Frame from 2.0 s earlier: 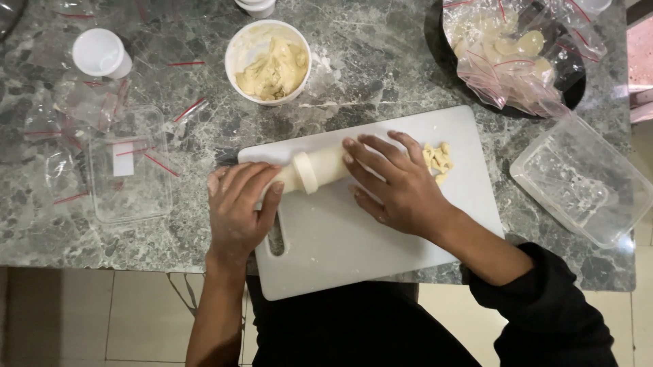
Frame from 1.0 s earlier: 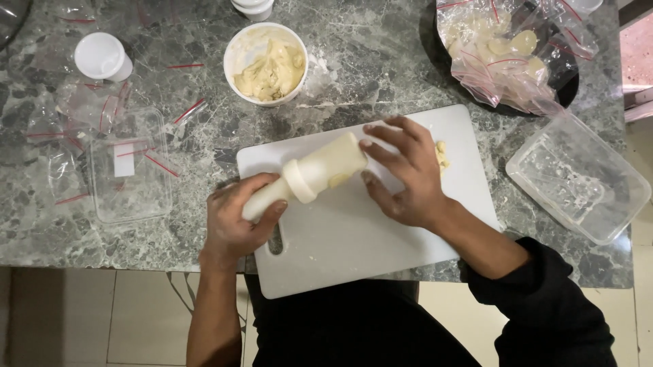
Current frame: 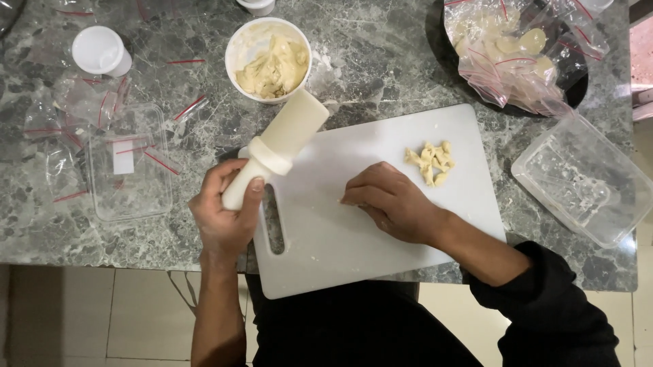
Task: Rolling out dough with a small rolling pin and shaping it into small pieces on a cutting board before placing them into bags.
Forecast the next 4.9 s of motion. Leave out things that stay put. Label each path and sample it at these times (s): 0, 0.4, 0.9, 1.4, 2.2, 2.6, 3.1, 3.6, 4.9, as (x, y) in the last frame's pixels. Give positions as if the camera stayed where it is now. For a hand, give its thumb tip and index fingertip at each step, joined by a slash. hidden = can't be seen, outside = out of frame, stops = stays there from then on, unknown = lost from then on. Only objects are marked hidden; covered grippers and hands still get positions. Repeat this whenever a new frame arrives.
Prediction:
small white rolling pin: (271, 154) (294, 168) (310, 197) (305, 175) (302, 176) (304, 175) (314, 181) (302, 168) (309, 192)
small flat dough disc: (344, 183) (339, 188) (339, 188) (339, 188) (337, 173) (339, 165) (346, 180) (346, 189) hidden
left hand: (259, 181)/(248, 165) (281, 189)/(267, 171) (294, 195)/(281, 188) (281, 181)/(273, 166) (294, 195)/(283, 172) (295, 197)/(279, 172) (303, 198)/(292, 177) (300, 192)/(279, 169) (301, 205)/(289, 186)
right hand: (353, 199)/(346, 200) (362, 175)/(347, 166) (358, 206)/(367, 205) (366, 175)/(350, 154) (378, 150)/(371, 135) (368, 169)/(370, 141) (361, 178)/(358, 180) (359, 194)/(353, 195) (374, 206)/(360, 202)

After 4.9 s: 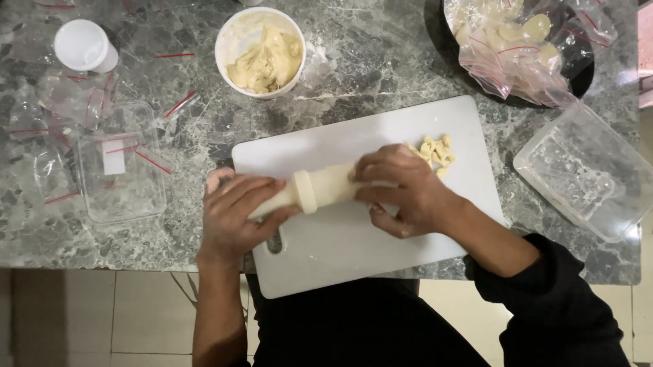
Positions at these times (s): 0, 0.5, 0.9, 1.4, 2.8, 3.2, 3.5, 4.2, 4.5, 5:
small white rolling pin: (305, 192) (300, 179) (297, 173) (305, 186) (301, 187) (299, 187) (298, 180) (308, 180) (299, 165) (294, 164)
small flat dough disc: hidden hidden (333, 181) (338, 183) hidden hidden hidden (340, 181) (347, 189) (343, 185)
left hand: (297, 206)/(284, 186) (291, 202)/(279, 175) (287, 188)/(277, 165) (296, 201)/(283, 176) (286, 197)/(277, 181) (287, 200)/(277, 181) (286, 192)/(275, 170) (296, 202)/(282, 174) (294, 191)/(276, 166) (287, 185)/(269, 161)
right hand: (372, 204)/(358, 200) (365, 190)/(349, 173) (363, 185)/(336, 144) (358, 187)/(347, 180) (354, 189)/(353, 183) (358, 194)/(347, 175) (358, 174)/(339, 151) (358, 181)/(348, 175) (360, 187)/(353, 189) (371, 160)/(358, 154)

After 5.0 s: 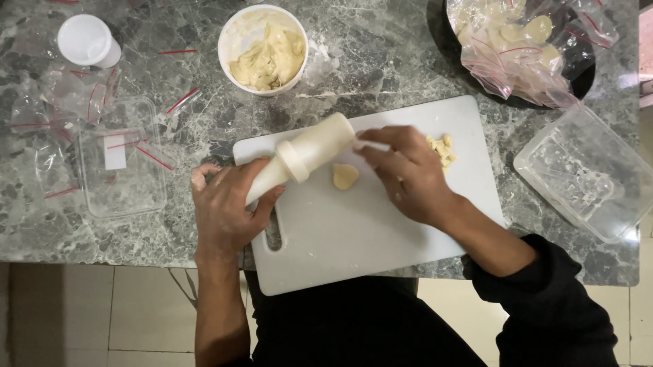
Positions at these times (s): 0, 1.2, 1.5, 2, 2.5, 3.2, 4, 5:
small white rolling pin: (294, 160) (311, 190) (306, 175) (306, 180) (288, 162) (309, 179) (308, 180) (305, 186)
left hand: (287, 181)/(270, 157) (301, 200)/(287, 183) (295, 192)/(282, 173) (287, 196)/(274, 175) (274, 181)/(252, 167) (299, 195)/(284, 174) (298, 193)/(281, 163) (297, 200)/(280, 166)
right hand: (371, 157)/(358, 151) (362, 193)/(353, 191) (365, 187)/(345, 141) (357, 184)/(349, 181) (359, 169)/(337, 162) (361, 179)/(365, 177) (370, 190)/(365, 187) (366, 195)/(362, 194)

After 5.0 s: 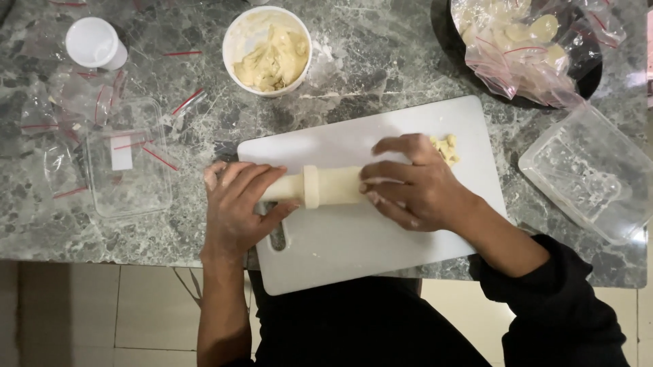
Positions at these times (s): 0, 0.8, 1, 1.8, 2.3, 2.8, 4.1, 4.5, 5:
small white rolling pin: (311, 187) (310, 179) (312, 187) (311, 185) (308, 179) (307, 179) (292, 163) (292, 164) (307, 176)
small flat dough disc: hidden hidden hidden hidden hidden (348, 177) (361, 207) (356, 206) (350, 179)
left hand: (304, 200)/(287, 167) (303, 196)/(286, 168) (302, 197)/(285, 167) (302, 196)/(286, 167) (299, 195)/(284, 167) (293, 201)/(278, 176) (276, 188)/(255, 170) (278, 188)/(256, 170) (292, 193)/(278, 173)
right hand: (372, 196)/(368, 195) (366, 172)/(359, 159) (364, 190)/(367, 189) (358, 184)/(367, 186) (372, 177)/(356, 156) (365, 178)/(353, 157) (369, 209)/(357, 190) (364, 196)/(359, 192) (370, 161)/(357, 134)

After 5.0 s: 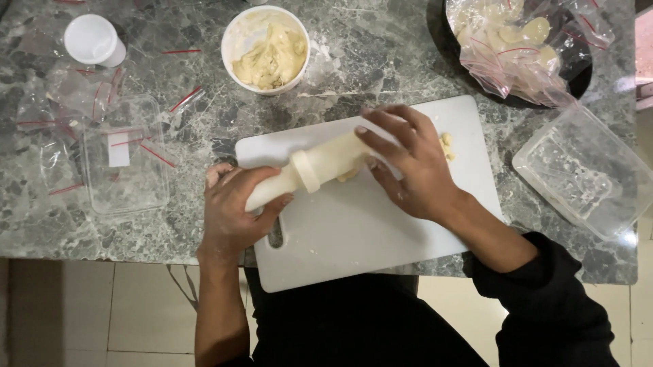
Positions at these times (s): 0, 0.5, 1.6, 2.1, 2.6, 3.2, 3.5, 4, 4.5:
small white rolling pin: (305, 171) (314, 169) (315, 178) (316, 177) (314, 178) (304, 182) (314, 177) (246, 167) (203, 149)
small flat dough disc: (348, 174) hidden hidden hidden hidden (345, 169) (354, 163) (358, 165) (352, 173)
left hand: (291, 188)/(277, 167) (298, 188)/(287, 161) (299, 190)/(285, 156) (301, 191)/(284, 152) (294, 189)/(288, 164) (279, 194)/(279, 176) (303, 197)/(283, 171) (240, 193)/(218, 173) (200, 172)/(167, 152)
right hand: (368, 156)/(355, 129) (365, 169)/(354, 148) (363, 182)/(356, 172) (366, 177)/(359, 166) (367, 169)/(351, 147) (360, 197)/(349, 150) (363, 167)/(355, 162) (367, 173)/(371, 167) (361, 175)/(355, 163)

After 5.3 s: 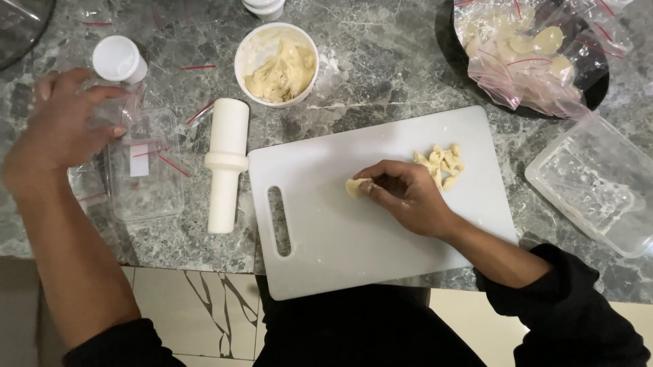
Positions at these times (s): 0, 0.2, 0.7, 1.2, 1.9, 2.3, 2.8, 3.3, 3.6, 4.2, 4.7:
small flat dough disc: (357, 187) (357, 186) (387, 182) hidden hidden hidden hidden hidden hidden (387, 173) (387, 168)
small clear zip bag with red seal: (110, 105) (100, 101) (334, 158) (359, 172) (357, 178) (342, 181) (342, 179) (346, 191) (349, 193) (337, 159) (345, 174)
left hand: (122, 134)/(124, 99) (120, 121)/(103, 89) (325, 161)/(375, 151) (354, 174)/(380, 160) (358, 182)/(369, 166) (355, 215)/(360, 157) (352, 196)/(350, 167) (362, 199)/(361, 186) (354, 204)/(361, 189) (328, 152)/(361, 149) (334, 167)/(365, 165)
right hand: (365, 187)/(358, 180) (365, 185)/(359, 179) (391, 167)/(377, 172) (378, 184)/(375, 165) (364, 194)/(357, 185) (367, 206)/(344, 192) (367, 200)/(349, 188) (370, 199)/(364, 200) (364, 208)/(359, 205) (385, 185)/(375, 148) (392, 169)/(393, 147)

